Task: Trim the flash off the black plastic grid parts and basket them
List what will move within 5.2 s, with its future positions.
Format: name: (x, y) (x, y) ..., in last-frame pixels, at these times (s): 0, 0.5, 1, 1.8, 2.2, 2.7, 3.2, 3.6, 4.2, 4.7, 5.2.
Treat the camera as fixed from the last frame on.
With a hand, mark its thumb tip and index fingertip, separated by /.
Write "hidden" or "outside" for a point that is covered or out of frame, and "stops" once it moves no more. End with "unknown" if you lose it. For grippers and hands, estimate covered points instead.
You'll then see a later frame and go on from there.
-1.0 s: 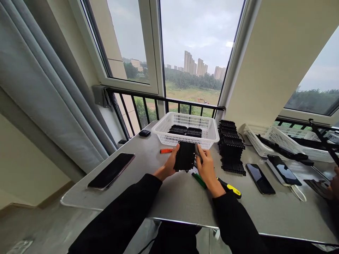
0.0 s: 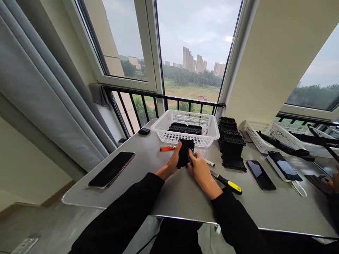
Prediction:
gray sandpaper scrap: (190, 157) (187, 165) (190, 157) (187, 167) (192, 153) (192, 154) (191, 155) (184, 167) (186, 169) (186, 160) (193, 157)
left hand: (181, 143)/(191, 145) (173, 140)/(186, 139) (175, 140)/(189, 142) (173, 140)/(188, 143) (182, 146)/(193, 148) (181, 145)/(194, 148) (183, 146)/(194, 148) (176, 141)/(190, 145) (177, 143)/(191, 148) stops
right hand: (190, 162)/(188, 150) (187, 167)/(182, 160) (189, 163)/(185, 151) (186, 169)/(181, 162) (192, 160)/(189, 146) (193, 161)/(189, 147) (191, 161)/(188, 146) (185, 171)/(177, 162) (189, 168)/(181, 164) (188, 165)/(181, 152) (195, 163)/(189, 151)

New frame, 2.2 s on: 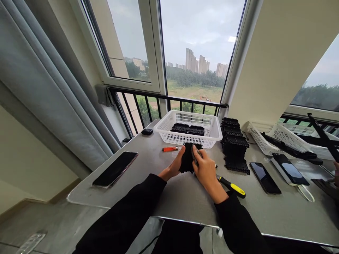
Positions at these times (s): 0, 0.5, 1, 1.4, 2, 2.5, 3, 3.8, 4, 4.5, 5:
black plastic grid part: (189, 157) (189, 158) (191, 159) (187, 152) (189, 154) (190, 155) (187, 154) (186, 155) (188, 154) (188, 155) (184, 151)
gray sandpaper scrap: (194, 155) (194, 155) (193, 156) (186, 168) (188, 170) (188, 161) (195, 158) (192, 156) (201, 155) (201, 155) (206, 154)
left hand: (184, 146)/(195, 149) (184, 146)/(196, 149) (186, 147)/(196, 149) (178, 142)/(192, 146) (180, 144)/(194, 149) (181, 144)/(197, 148) (179, 143)/(194, 148) (183, 146)/(189, 145) (188, 148)/(189, 144) (190, 149)/(187, 144) (185, 145)/(183, 142)
right hand: (195, 161)/(191, 147) (195, 162)/(191, 148) (194, 162)/(190, 147) (187, 173)/(179, 163) (191, 169)/(183, 165) (190, 167)/(183, 153) (197, 165)/(191, 152) (194, 162)/(191, 148) (200, 158)/(197, 146) (201, 158)/(197, 146) (205, 156)/(201, 148)

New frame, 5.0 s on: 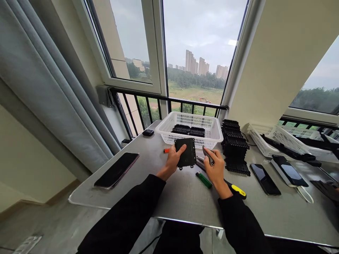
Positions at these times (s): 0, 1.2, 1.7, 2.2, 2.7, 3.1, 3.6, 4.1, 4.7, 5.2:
black plastic grid part: (185, 152) (188, 156) (190, 159) (191, 158) (188, 156) (187, 156) (190, 159) (188, 153) (188, 146) (196, 156)
gray sandpaper scrap: (208, 155) (203, 155) (203, 155) (189, 162) (193, 158) (189, 165) (198, 154) (186, 169) (201, 155) (213, 152)
left hand: (186, 146)/(184, 143) (187, 147)/(187, 146) (185, 147)/(191, 147) (179, 145)/(188, 147) (176, 144)/(185, 144) (177, 143)/(186, 145) (182, 145)/(191, 147) (179, 142)/(184, 144) (187, 149)/(188, 141) (194, 162)/(198, 156)
right hand: (206, 157)/(202, 150) (203, 157)/(201, 150) (201, 155)/(199, 149) (189, 164)/(184, 160) (195, 161)/(191, 154) (190, 167)/(183, 162) (199, 158)/(196, 148) (190, 170)/(183, 168) (203, 158)/(202, 152) (214, 153)/(213, 148)

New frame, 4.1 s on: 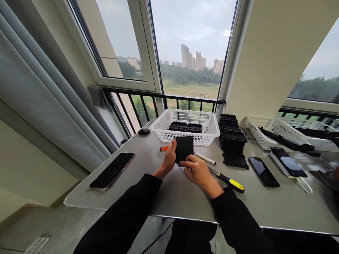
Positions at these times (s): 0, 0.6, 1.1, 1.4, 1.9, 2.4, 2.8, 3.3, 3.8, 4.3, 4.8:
black plastic grid part: (184, 150) (184, 142) (193, 152) (190, 154) (189, 153) (183, 148) (186, 150) (186, 148) (191, 143) (188, 142) (185, 140)
gray sandpaper scrap: (184, 166) (198, 152) (210, 147) (206, 148) (203, 150) (197, 156) (199, 157) (185, 170) stops
left hand: (175, 140)/(181, 141) (183, 146)/(184, 137) (190, 158)/(194, 153) (190, 155)/(194, 151) (191, 153)/(191, 146) (186, 146)/(184, 141) (188, 148)/(184, 142) (181, 150)/(179, 154) (185, 146)/(182, 136) (186, 147)/(184, 139) (182, 145)/(180, 139)
right hand: (187, 167)/(180, 165) (200, 154)/(198, 148) (211, 149)/(210, 143) (207, 149)/(205, 142) (202, 150)/(199, 143) (196, 156)/(190, 151) (200, 157)/(194, 160) (197, 149)/(191, 154) (199, 151)/(197, 148) (205, 158)/(204, 151) (207, 152)/(202, 144)

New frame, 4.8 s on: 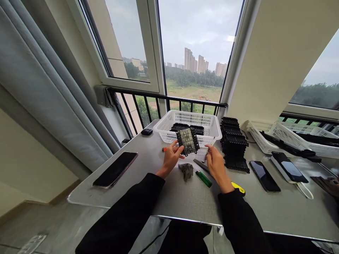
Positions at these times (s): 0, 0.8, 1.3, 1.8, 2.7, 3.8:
black plastic grid part: (188, 141) (196, 146) (197, 149) (197, 149) (199, 152) (191, 154)
left hand: (185, 147)/(182, 140) (192, 153)/(191, 144) (193, 154)/(191, 145) (193, 154)/(192, 145) (195, 157)/(196, 147) (186, 148)/(187, 146)
right hand: (209, 154)/(204, 146) (201, 154)/(201, 159) (204, 155)/(206, 155) (202, 155)/(204, 156) (209, 151)/(208, 143) (209, 156)/(205, 157)

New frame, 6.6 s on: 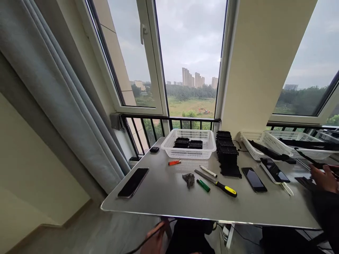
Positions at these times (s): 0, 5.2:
left hand: (167, 224)/(171, 224) outside/(183, 251)

